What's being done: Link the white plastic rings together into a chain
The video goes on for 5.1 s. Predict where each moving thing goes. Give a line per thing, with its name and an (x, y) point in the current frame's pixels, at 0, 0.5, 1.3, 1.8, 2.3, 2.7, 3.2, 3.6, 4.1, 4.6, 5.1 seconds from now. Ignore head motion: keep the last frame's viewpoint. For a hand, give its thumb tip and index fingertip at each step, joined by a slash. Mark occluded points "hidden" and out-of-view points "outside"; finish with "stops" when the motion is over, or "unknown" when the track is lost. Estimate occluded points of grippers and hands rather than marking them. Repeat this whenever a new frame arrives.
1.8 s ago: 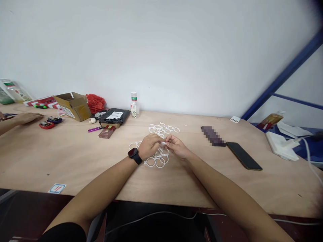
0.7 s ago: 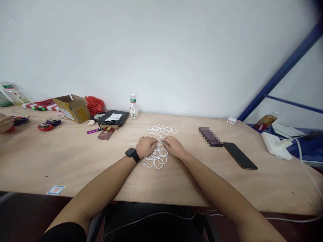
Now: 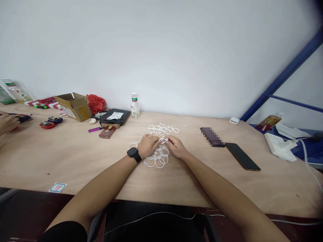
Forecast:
white plastic ring: (163, 141) (164, 142) (163, 139) (160, 142) (159, 143) (159, 147) (159, 147) (159, 147) (159, 147) hidden hidden
white plastic ring: hidden hidden hidden hidden hidden (154, 135) (155, 137) (156, 138) (156, 137) (162, 140) (163, 138)
left hand: (161, 141)/(158, 145) (163, 143)/(161, 146) (161, 140)/(162, 138) (157, 139)/(160, 137) (155, 141)/(158, 141) (155, 139)/(157, 136) (155, 141)/(155, 142) (154, 140)/(155, 137) (155, 139)/(154, 140) (162, 142)/(162, 137) (160, 139)/(161, 138)
right hand: (166, 141)/(162, 140) (170, 143)/(165, 144) (166, 141)/(164, 142) (162, 147)/(158, 149) (160, 149)/(156, 150) (164, 144)/(160, 143) (165, 144)/(161, 139) (165, 144)/(161, 140) (165, 144)/(161, 139) (164, 144)/(163, 143) (163, 144)/(160, 143)

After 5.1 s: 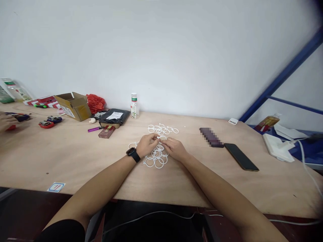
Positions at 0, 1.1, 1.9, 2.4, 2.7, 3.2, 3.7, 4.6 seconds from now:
white plastic ring: (176, 130) (173, 132) (165, 139) (163, 142) (164, 143) hidden hidden hidden
white plastic ring: hidden hidden (170, 129) (170, 129) (170, 129) (170, 129) (168, 132) (160, 135)
left hand: (159, 139)/(161, 138) (154, 140)/(158, 140) (161, 141)/(161, 135) (163, 143)/(159, 146) (164, 144)/(160, 147) (162, 145)/(160, 146) (163, 148)/(160, 148) (158, 136)/(159, 133)
right hand: (163, 144)/(159, 143) (171, 136)/(168, 130) (167, 138)/(164, 137) (164, 143)/(162, 142) (166, 144)/(162, 143) (169, 138)/(166, 132) (168, 136)/(166, 134) (163, 139)/(160, 136)

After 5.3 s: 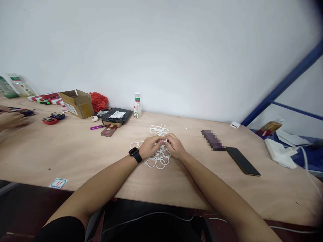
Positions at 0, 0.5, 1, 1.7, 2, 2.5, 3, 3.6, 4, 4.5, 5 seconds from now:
white plastic ring: hidden hidden hidden hidden hidden hidden (164, 132) (166, 140) (164, 136) (163, 141) (162, 141)
left hand: (163, 141)/(167, 140) (164, 142)/(167, 141) (163, 142)/(161, 142) (159, 141)/(161, 142) (159, 141)/(162, 142) (157, 140)/(161, 140) (163, 149)/(162, 147) (163, 146)/(164, 142) (162, 143)/(164, 135) stops
right hand: (165, 141)/(163, 142) (167, 141)/(163, 138) (167, 140)/(162, 138) (164, 141)/(160, 140) (164, 141)/(160, 140) (169, 136)/(165, 131) (166, 136)/(163, 130) (168, 139)/(167, 139) (166, 137)/(164, 136) (164, 142)/(161, 141) (166, 143)/(163, 143)

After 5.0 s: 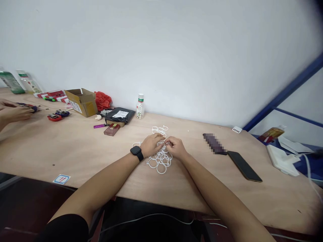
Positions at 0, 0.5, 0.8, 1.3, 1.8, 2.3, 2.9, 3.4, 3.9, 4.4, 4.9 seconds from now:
white plastic ring: hidden hidden hidden (163, 135) (166, 140) (165, 143) (164, 141) (164, 141) (166, 142) (172, 140) (163, 141)
left hand: (163, 144)/(166, 138) (163, 142)/(163, 142) (164, 144)/(164, 143) (162, 142)/(159, 142) (166, 146)/(159, 146) (164, 145)/(162, 143) (163, 141)/(163, 139) (164, 141)/(162, 141) (166, 143)/(166, 144) (164, 145)/(159, 146) (164, 142)/(163, 141)
right hand: (168, 144)/(165, 144) (170, 144)/(164, 143) (170, 143)/(164, 143) (172, 138)/(165, 132) (168, 141)/(165, 135) (168, 141)/(166, 140) (165, 140)/(162, 139) (166, 141)/(164, 141) (168, 143)/(164, 143) (175, 140)/(173, 138) (165, 141)/(163, 140)

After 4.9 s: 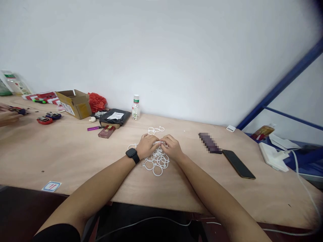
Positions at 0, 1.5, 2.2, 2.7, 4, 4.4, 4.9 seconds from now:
white plastic ring: (161, 128) (162, 129) (164, 141) (162, 144) hidden hidden hidden
white plastic ring: (156, 130) (156, 130) (156, 130) (156, 130) (156, 130) (161, 139) (164, 145)
right hand: (162, 142)/(159, 141) (164, 132)/(160, 126) (167, 141)/(164, 137) (165, 144)/(162, 142) (164, 132)/(161, 130) (161, 136)/(161, 137) (164, 145)/(164, 148)

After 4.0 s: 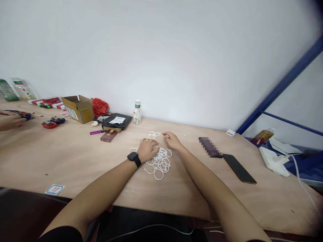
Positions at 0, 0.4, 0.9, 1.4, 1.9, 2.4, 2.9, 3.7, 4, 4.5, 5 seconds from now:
white plastic ring: (157, 134) (161, 142) (164, 149) (165, 151) hidden hidden hidden hidden hidden hidden hidden
white plastic ring: (152, 136) (152, 136) (152, 136) (152, 136) (152, 136) (157, 139) (162, 140) (164, 148) (165, 149) (165, 149) (167, 144)
white plastic ring: (152, 133) (152, 133) (152, 133) (152, 133) (152, 133) (152, 133) (152, 133) (152, 133) (152, 133) (152, 133) (147, 139)
left hand: (159, 147)/(160, 146) (159, 147)/(160, 144) (163, 150)/(163, 150) (165, 150)/(164, 151) (163, 152)/(161, 151) (162, 148)/(160, 148) (159, 144)/(161, 136) (163, 148)/(162, 150) (165, 150)/(164, 151) (166, 151)/(165, 151) (147, 142)/(148, 143)
right hand: (165, 136)/(161, 134) (162, 140)/(161, 141) (165, 149)/(164, 151) (168, 151)/(165, 153) (166, 139)/(160, 134) (160, 141)/(157, 137) (164, 145)/(162, 138) (164, 149)/(163, 149) (167, 152)/(164, 151) (168, 151)/(165, 152) (169, 146)/(166, 143)

